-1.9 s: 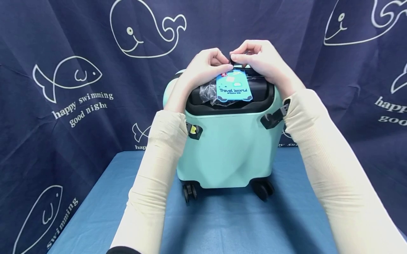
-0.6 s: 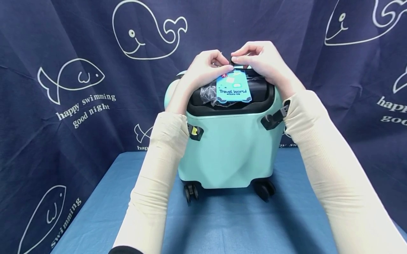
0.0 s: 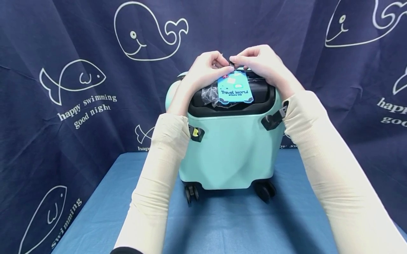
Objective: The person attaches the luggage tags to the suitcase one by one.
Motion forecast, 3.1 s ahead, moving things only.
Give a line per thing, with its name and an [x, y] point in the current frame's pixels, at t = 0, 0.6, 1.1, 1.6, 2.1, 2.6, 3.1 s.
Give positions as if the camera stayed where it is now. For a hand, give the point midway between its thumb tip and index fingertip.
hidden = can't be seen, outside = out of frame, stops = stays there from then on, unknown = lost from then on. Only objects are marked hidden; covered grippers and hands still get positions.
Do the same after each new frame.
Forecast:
left hand: [234, 67] [235, 68] [233, 69] [240, 97] [231, 93] [228, 94] [227, 95]

